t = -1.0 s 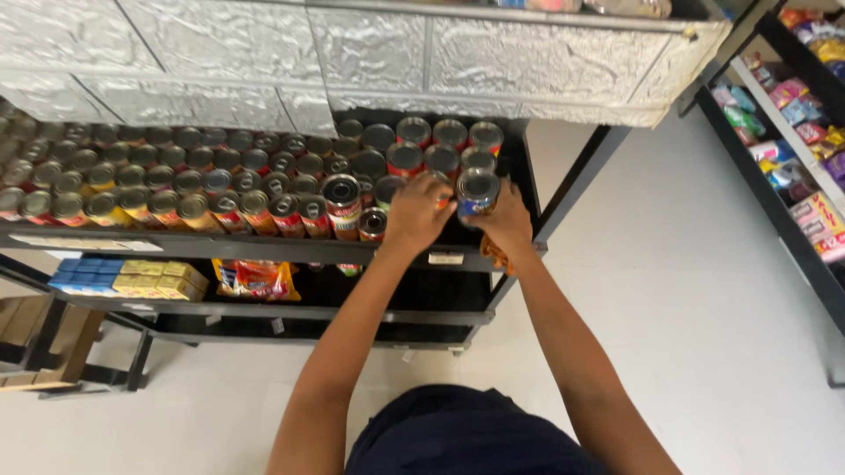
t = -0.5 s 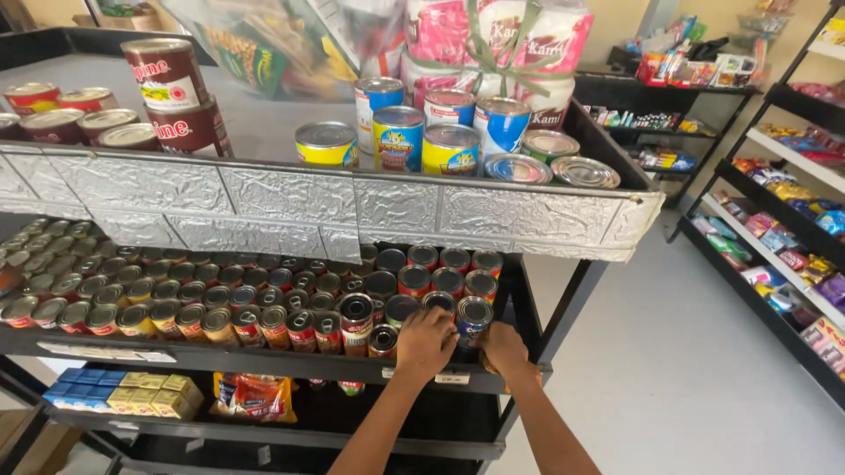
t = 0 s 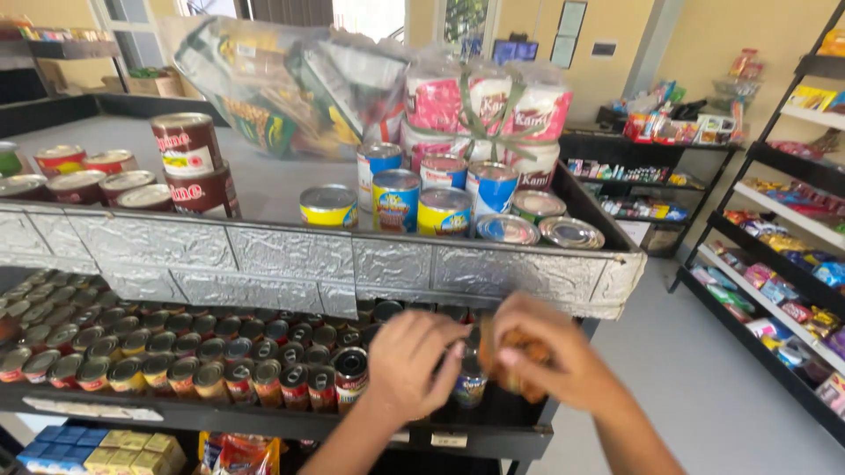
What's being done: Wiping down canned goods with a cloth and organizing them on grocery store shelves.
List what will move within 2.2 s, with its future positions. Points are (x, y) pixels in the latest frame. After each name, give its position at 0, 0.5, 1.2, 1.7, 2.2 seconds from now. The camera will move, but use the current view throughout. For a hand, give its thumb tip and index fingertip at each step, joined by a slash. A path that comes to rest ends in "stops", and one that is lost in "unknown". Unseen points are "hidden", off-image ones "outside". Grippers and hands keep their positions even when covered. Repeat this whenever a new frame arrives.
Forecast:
orange cloth: (518, 359) (460, 154) (552, 162) (550, 291) (462, 419)
blue and white can: (490, 189) (490, 189) (455, 153) (468, 350) (413, 466)
left hand: (460, 342)/(462, 332) (433, 203)/(419, 194) (440, 200)/(415, 177) (478, 341)/(465, 316) outside/(391, 437)
right hand: (499, 352)/(503, 341) (438, 166)/(456, 120) (438, 178)/(469, 111) (476, 392)/(502, 299) outside/(408, 417)

